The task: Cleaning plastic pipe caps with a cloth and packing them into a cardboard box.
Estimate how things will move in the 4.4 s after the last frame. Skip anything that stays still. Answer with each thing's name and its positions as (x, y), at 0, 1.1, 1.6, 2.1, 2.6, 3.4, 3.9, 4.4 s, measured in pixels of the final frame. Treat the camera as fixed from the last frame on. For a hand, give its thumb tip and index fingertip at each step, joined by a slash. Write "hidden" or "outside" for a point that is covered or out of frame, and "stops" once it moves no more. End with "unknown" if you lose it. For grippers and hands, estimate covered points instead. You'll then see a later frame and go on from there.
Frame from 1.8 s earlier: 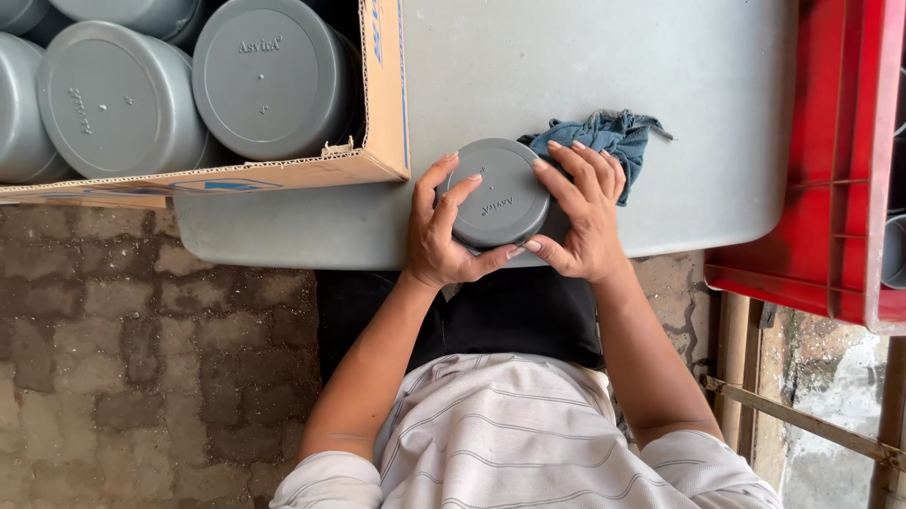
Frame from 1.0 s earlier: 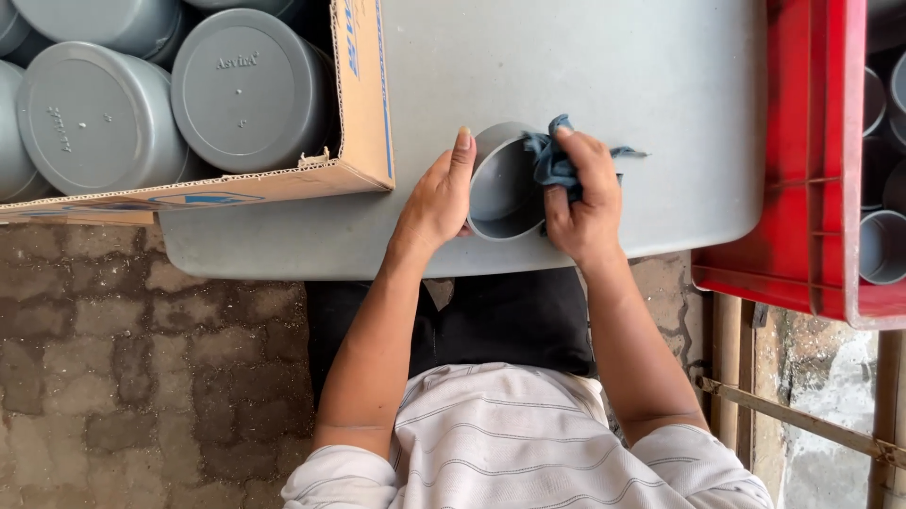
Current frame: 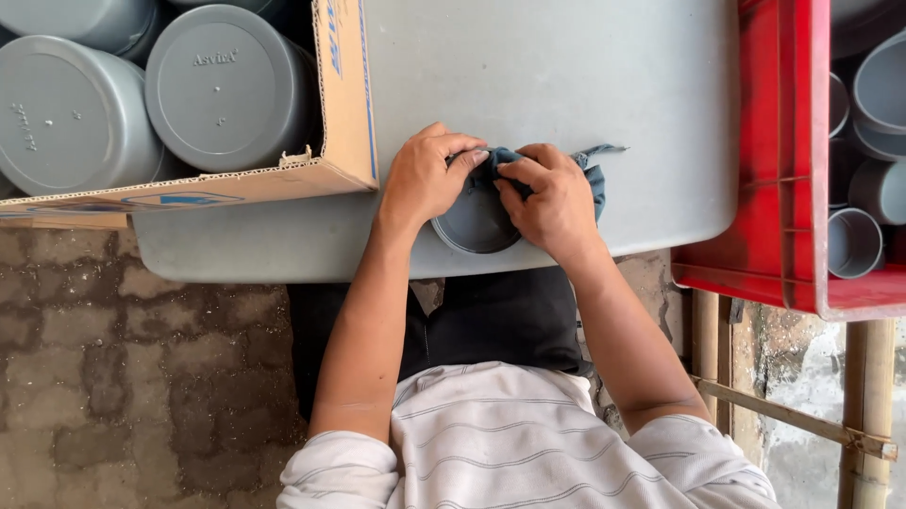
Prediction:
blue cloth rag: (549, 180) (559, 186) (550, 173) (550, 180) (558, 175) (554, 180) (558, 163) (560, 178)
left hand: (477, 153)/(485, 145) (445, 169)/(454, 166) (462, 150)/(472, 149) (451, 159)/(452, 168) (466, 159)/(464, 161) (459, 149)/(468, 145) (472, 153)/(479, 145) (470, 146)/(470, 149)
right hand: (503, 181)/(503, 169) (496, 177)/(512, 172) (494, 174)/(506, 150) (483, 176)/(496, 164) (487, 178)/(502, 170) (496, 173)/(519, 161) (491, 164)/(510, 158) (490, 170)/(507, 145)

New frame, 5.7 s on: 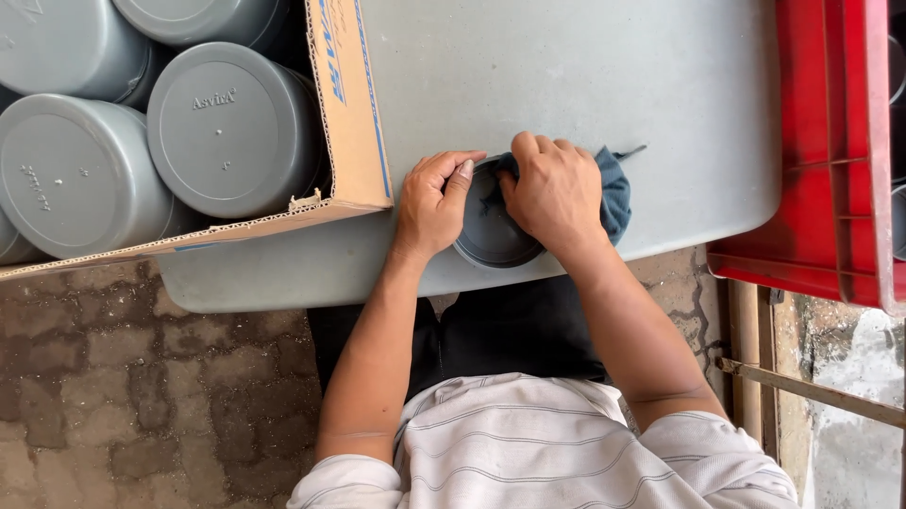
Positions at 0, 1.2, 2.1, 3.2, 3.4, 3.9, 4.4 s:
left hand: (468, 161)/(486, 159) (475, 165)/(467, 172) (480, 174)/(480, 163) (481, 174)/(482, 171) (476, 171)/(487, 162) (481, 169)/(492, 166) (487, 178)/(490, 174)

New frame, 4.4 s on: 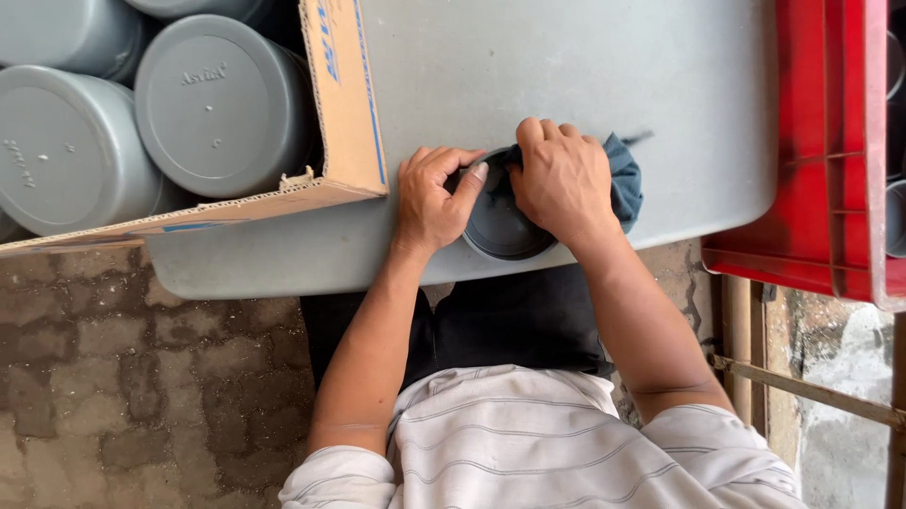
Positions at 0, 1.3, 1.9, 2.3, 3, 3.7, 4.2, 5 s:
blue cloth rag: (592, 175) (576, 163) (585, 172) (579, 188) (580, 182) (575, 184) (573, 175) (579, 167)
left hand: (483, 165)/(487, 162) (476, 156)/(488, 156) (480, 162)/(480, 164) (465, 154)/(474, 140) (465, 151)/(477, 141) (476, 161)/(481, 146) (460, 153)/(473, 134) (478, 162)/(482, 164)
right hand: (520, 170)/(534, 158) (498, 180)/(509, 160) (507, 176)/(523, 161) (515, 172)/(539, 161) (521, 173)/(534, 149) (517, 174)/(537, 164) (513, 171)/(533, 147) (496, 183)/(509, 159)

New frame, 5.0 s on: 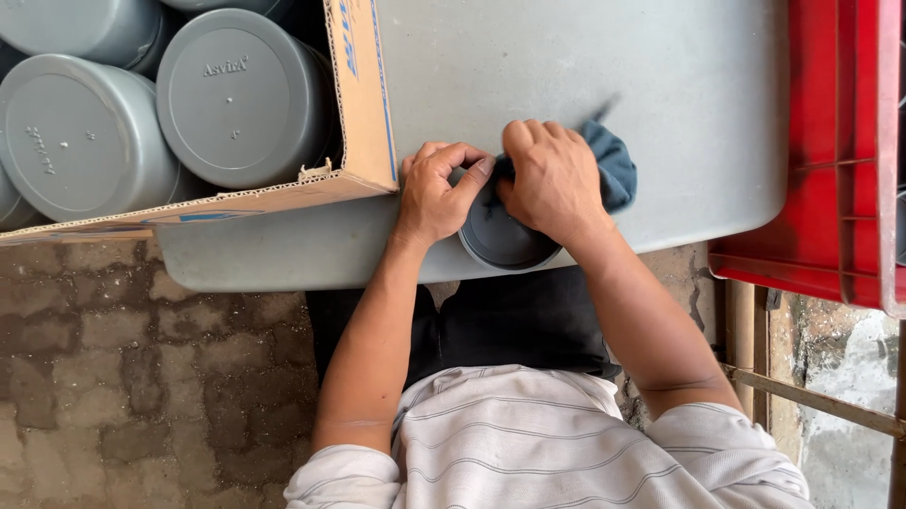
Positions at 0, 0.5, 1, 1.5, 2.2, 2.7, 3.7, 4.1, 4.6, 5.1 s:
grey plastic pipe cap: (510, 213) (508, 201) (510, 196) (512, 192) (510, 204) (512, 188) (509, 189) (512, 188) (515, 188) (517, 198)
blue cloth rag: (589, 168) (589, 180) (589, 188) (587, 181) (590, 179) (584, 173) (575, 194) (570, 198) (583, 209) (577, 211)
left hand: (490, 160)/(493, 163) (482, 161)/(495, 148) (472, 155)/(485, 143) (473, 156)/(476, 131) (494, 162)/(493, 150) (475, 153)/(483, 129) (467, 161)/(480, 138) (468, 160)/(480, 135) (470, 160)/(482, 135) (490, 155)/(492, 137)
right hand: (505, 183)/(520, 158) (523, 173)/(540, 150) (532, 174)/(554, 153) (534, 172)/(557, 148) (528, 174)/(544, 154) (535, 162)/(558, 133) (506, 195)/(505, 162) (476, 247)/(485, 223) (456, 257)/(527, 191) (465, 282)/(478, 200)

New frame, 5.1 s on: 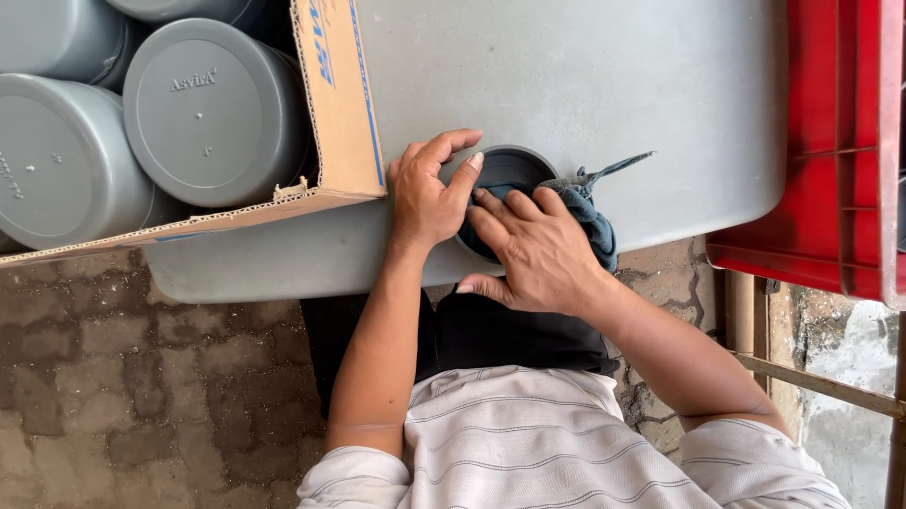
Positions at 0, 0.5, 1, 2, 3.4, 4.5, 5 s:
left hand: (478, 159)/(479, 139) (469, 160)/(480, 145) (474, 156)/(478, 152) (460, 157)/(467, 147) (457, 154)/(474, 140) (475, 152)/(490, 136) (471, 148)/(487, 133)
right hand: (457, 291)/(467, 206) (444, 263)/(505, 174) (443, 294)/(469, 222) (465, 264)/(495, 174) (488, 269)/(468, 200) (449, 287)/(478, 183) (448, 289)/(469, 187)

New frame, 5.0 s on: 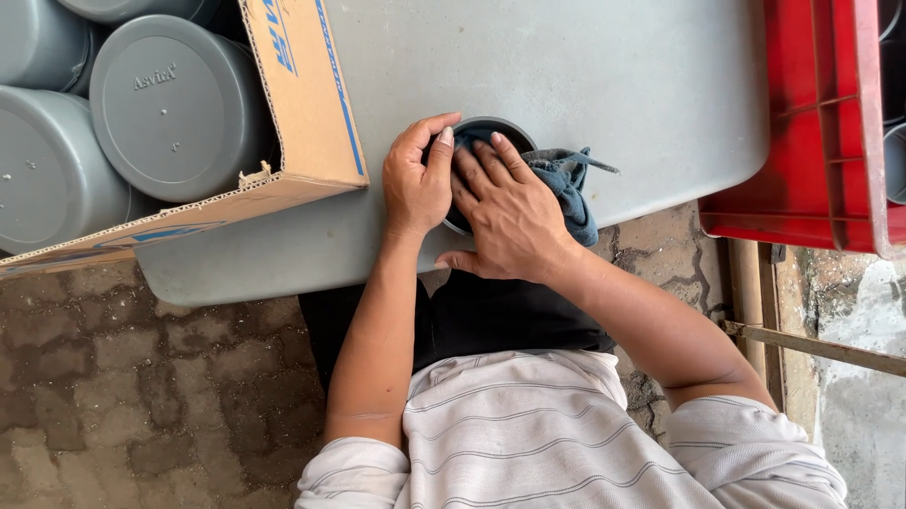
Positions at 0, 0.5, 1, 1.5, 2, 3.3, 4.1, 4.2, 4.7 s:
grey plastic pipe cap: (488, 177) (493, 181) (492, 180) (487, 184) (491, 180) (489, 189) (483, 166) (480, 160) (472, 170)
blue cloth rag: (552, 184) (557, 197) (556, 192) (556, 200) (563, 199) (555, 203) (551, 196) (555, 194) (547, 195)
left hand: (445, 130)/(459, 114) (448, 141)/(452, 137) (454, 137)/(470, 120) (464, 143)/(466, 131) (443, 137)/(458, 121) (446, 147)/(457, 134) (436, 123)/(447, 114) (428, 122)/(440, 106) (426, 127)/(444, 112)
right hand: (433, 273)/(448, 171) (437, 259)/(484, 161) (423, 274)/(460, 166) (426, 274)/(470, 171) (444, 264)/(483, 164) (412, 270)/(469, 179) (426, 256)/(458, 185) (432, 252)/(462, 182) (407, 284)/(427, 187)

